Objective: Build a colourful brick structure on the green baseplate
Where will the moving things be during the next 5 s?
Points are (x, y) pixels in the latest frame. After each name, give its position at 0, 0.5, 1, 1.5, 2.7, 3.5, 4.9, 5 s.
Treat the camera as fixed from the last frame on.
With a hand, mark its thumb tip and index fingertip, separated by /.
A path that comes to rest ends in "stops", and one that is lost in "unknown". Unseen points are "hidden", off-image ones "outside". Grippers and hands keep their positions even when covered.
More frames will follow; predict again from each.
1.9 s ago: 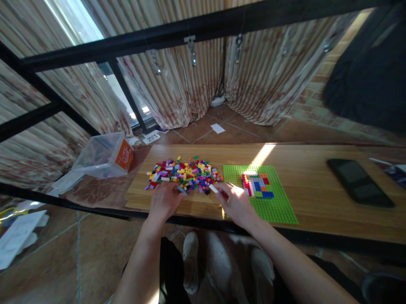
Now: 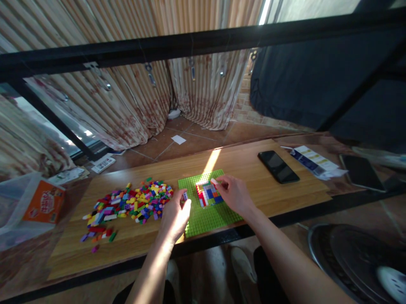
white brick: (214, 182) (212, 185) (211, 184) (204, 186) (205, 186) hidden hidden hidden
pale lavender brick: (185, 196) (191, 198) (190, 199) (191, 199) (191, 197) (199, 194) (212, 188) (212, 187)
left hand: (189, 200)/(187, 191) (194, 202)/(192, 193) (192, 203)/(191, 193) (192, 204)/(191, 194) (193, 202)/(191, 192) (201, 195)/(201, 185) (203, 207)/(203, 194) (203, 206)/(204, 196)
right hand: (217, 184)/(216, 183) (214, 189)/(212, 186) (212, 188)/(210, 188) (210, 187)/(209, 185) (210, 188)/(208, 185) (203, 197)/(196, 193) (213, 186)/(210, 184) (213, 186)/(210, 183)

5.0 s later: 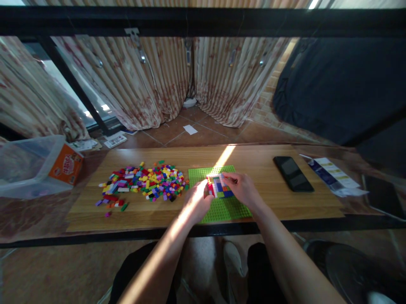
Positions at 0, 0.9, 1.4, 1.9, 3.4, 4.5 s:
small red brick: hidden hidden (85, 204) hidden hidden (198, 199)
left hand: (211, 197)/(213, 188) (172, 188)/(176, 184) (94, 208)/(94, 202) (114, 208)/(113, 203) (144, 175)/(146, 166) (198, 199)/(199, 185)
right hand: (224, 180)/(220, 177) (226, 173)/(222, 174) (217, 177)/(216, 178) (212, 179)/(211, 179) (206, 182)/(204, 184) (196, 206)/(192, 199)

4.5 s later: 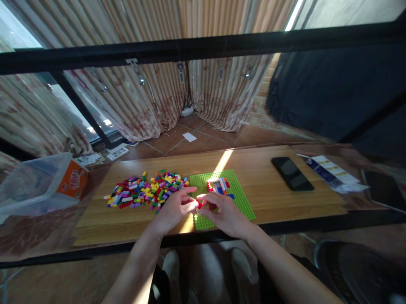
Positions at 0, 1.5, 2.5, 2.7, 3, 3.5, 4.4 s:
small red brick: (200, 204) (227, 182) stops
left hand: (200, 205)/(200, 190) (209, 192)/(208, 186) (210, 193)/(209, 188) (210, 193)/(210, 188) (208, 193)/(208, 186) (211, 198)/(213, 193) (123, 195)/(123, 192)
right hand: (198, 211)/(194, 204) (229, 179)/(225, 178) (227, 179)/(222, 180) (227, 179)/(222, 179) (234, 171)/(229, 174) (225, 178)/(224, 181) (225, 179)/(225, 182)

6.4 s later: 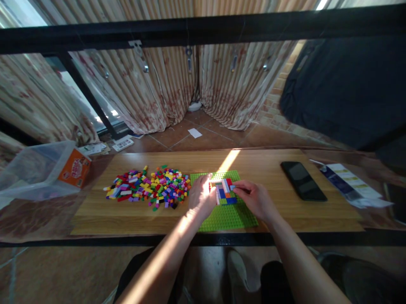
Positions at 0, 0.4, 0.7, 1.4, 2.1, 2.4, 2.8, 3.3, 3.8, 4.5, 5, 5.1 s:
left hand: (213, 188)/(214, 176) (215, 189)/(216, 177) (215, 189)/(215, 178) (214, 189)/(215, 179) (212, 199)/(216, 185) (211, 198)/(215, 184) (184, 188)/(187, 178) (121, 195)/(127, 189) (145, 196)/(152, 188) (151, 192)/(159, 183) (153, 193)/(161, 185) (154, 192)/(160, 187)
right hand: (234, 189)/(231, 187) (230, 188)/(229, 183) (233, 180)/(231, 181) (227, 181)/(226, 182) (229, 179)/(228, 184) (232, 179)/(231, 187) (233, 175)/(230, 181) (231, 179)/(230, 180) (229, 180)/(229, 180) stops

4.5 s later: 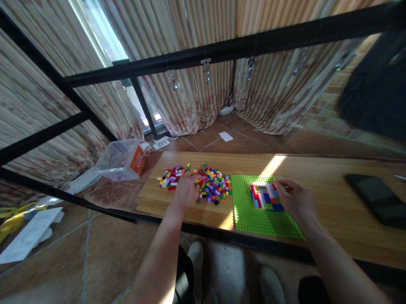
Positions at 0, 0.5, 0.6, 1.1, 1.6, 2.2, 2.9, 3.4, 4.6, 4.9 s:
red brick: hidden hidden hidden (198, 180) (198, 180) (199, 180) (196, 170) (195, 170) (203, 177) (203, 177)
left hand: (195, 185)/(202, 178) (197, 186)/(204, 181) (198, 186)/(203, 182) (201, 180)/(202, 178) (201, 179)/(205, 176) (203, 182)/(204, 177) (195, 173)/(196, 164) (195, 167)/(196, 163) (204, 170)/(202, 173) (204, 170)/(202, 172)

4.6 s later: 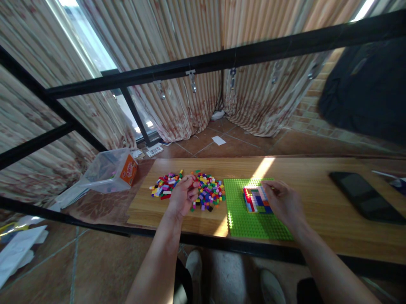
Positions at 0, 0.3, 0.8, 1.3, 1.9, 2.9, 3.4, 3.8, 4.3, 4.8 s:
lime green brick: (187, 177) (187, 178) (213, 187) (229, 191) (230, 194) (224, 204) (218, 203) (220, 202) (226, 201) (221, 201)
red brick: (195, 184) (195, 185) (208, 191) (222, 196) (225, 197) (198, 193) (209, 197) (206, 196) hidden hidden
left hand: (196, 178)/(193, 180) (196, 178)/(194, 180) (218, 192)/(215, 179) (230, 197)/(229, 185) (238, 200)/(231, 197) (199, 195)/(206, 188) (209, 202)/(215, 192) (207, 200)/(211, 191) (165, 189)/(162, 187) (169, 188)/(169, 186)
right hand: (265, 185)/(260, 187) (266, 185)/(260, 186) (246, 190)/(242, 187) (227, 195)/(223, 189) (232, 195)/(225, 195) (222, 206)/(221, 202) (221, 205)/(219, 200) (226, 201)/(222, 196) (229, 203)/(225, 199) (227, 201)/(223, 200)

